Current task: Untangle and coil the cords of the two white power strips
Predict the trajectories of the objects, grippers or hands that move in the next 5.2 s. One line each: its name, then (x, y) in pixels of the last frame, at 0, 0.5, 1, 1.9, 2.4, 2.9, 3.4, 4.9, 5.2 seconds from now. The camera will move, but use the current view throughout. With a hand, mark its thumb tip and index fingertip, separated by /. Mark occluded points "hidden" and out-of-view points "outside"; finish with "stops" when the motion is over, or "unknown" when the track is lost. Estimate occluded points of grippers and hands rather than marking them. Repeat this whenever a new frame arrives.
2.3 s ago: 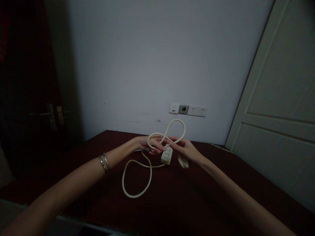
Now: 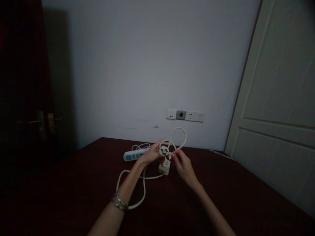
white power strip with thick cream cord: (164, 163) (165, 166) (164, 166) (164, 167) (164, 167) (163, 167) (164, 169) stops
left hand: (170, 156)/(171, 143) (167, 159)/(168, 145) (166, 161)/(168, 146) (166, 161)/(168, 144) (166, 162)/(169, 146) (166, 158)/(169, 153) (169, 158)/(171, 153) (165, 164)/(165, 158) (166, 162)/(164, 160)
right hand: (173, 156)/(172, 157) (173, 165)/(174, 163) (171, 176)/(167, 170) (174, 159)/(177, 161) (176, 158)/(181, 160) (176, 158)/(179, 160) (177, 158)/(180, 162) (171, 163)/(173, 156) (172, 164)/(174, 157)

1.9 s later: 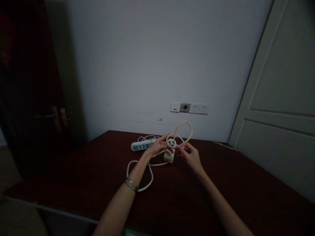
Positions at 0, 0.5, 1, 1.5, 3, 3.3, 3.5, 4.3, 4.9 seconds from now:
left hand: (171, 149)/(172, 134) (171, 150)/(174, 136) (171, 147)/(174, 143) (174, 146)/(176, 142) (170, 152)/(170, 147) (171, 150)/(169, 149) (172, 152)/(169, 150) (168, 154)/(167, 152) (174, 160)/(174, 157)
right hand: (179, 147)/(181, 149) (180, 146)/(185, 148) (180, 147)/(183, 148) (181, 146)/(184, 150) (175, 152)/(177, 146) (176, 152)/(178, 146) (176, 152)/(179, 149) (174, 152)/(177, 150) (177, 152)/(182, 150)

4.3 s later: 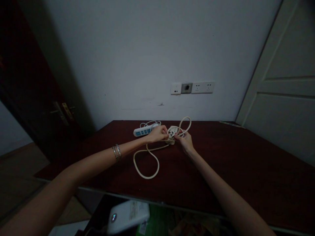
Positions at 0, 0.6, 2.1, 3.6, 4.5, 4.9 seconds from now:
left hand: (168, 137)/(167, 135) (174, 141)/(173, 138) (169, 118)/(170, 122) (132, 92)/(135, 93) (152, 108)/(152, 110) (134, 110)/(133, 111)
right hand: (174, 134)/(177, 132) (177, 134)/(182, 132) (175, 130)/(174, 130) (172, 137)/(168, 137) (185, 115)/(191, 123) (208, 103)/(220, 108)

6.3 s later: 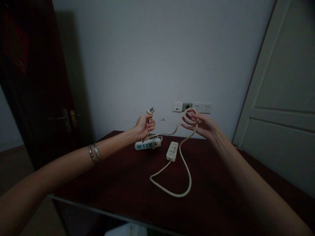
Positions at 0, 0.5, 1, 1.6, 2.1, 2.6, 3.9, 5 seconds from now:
left hand: (153, 118)/(151, 117) (173, 126)/(170, 127) (174, 121)/(175, 119) (171, 120)/(170, 120) (168, 119)/(165, 121) (165, 117)/(164, 119) (140, 90)/(137, 89) (143, 99)/(142, 105)
right hand: (190, 114)/(190, 110) (171, 125)/(173, 125) (168, 130)/(165, 139) (164, 133)/(163, 143) (163, 146)/(167, 142) (163, 145)/(162, 137) (170, 143)/(169, 147) (203, 131)/(200, 130)

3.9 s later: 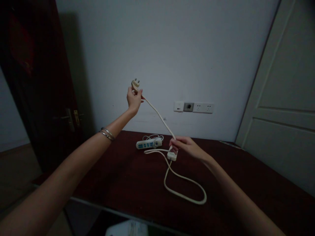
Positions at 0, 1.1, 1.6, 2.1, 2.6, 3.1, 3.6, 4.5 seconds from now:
left hand: (142, 90)/(138, 89) (145, 99)/(144, 104) (118, 80)/(123, 89) (110, 82)/(112, 86) (159, 101)/(155, 107) (193, 119)/(192, 121) (189, 120)/(185, 121) (170, 131)/(169, 141)
right hand: (171, 142)/(170, 146) (203, 131)/(201, 130) (197, 140)/(198, 142) (196, 147)/(195, 153) (201, 116)/(195, 116) (159, 150)/(154, 143) (167, 136)/(168, 142) (176, 136)/(179, 141)

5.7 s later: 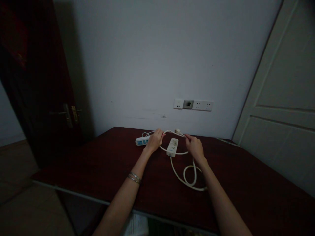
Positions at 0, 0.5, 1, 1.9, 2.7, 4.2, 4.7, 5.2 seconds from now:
left hand: (164, 134)/(165, 136) (171, 136)/(172, 138) (172, 138)/(173, 136) (161, 133)/(162, 136) (171, 137)/(175, 138) unknown
right hand: (186, 138)/(184, 135) (193, 134)/(191, 132) (185, 139)/(183, 137) (178, 141)/(174, 143) (177, 136)/(172, 136) (158, 159)/(149, 150) (161, 172)/(151, 159) (184, 172)/(181, 171)

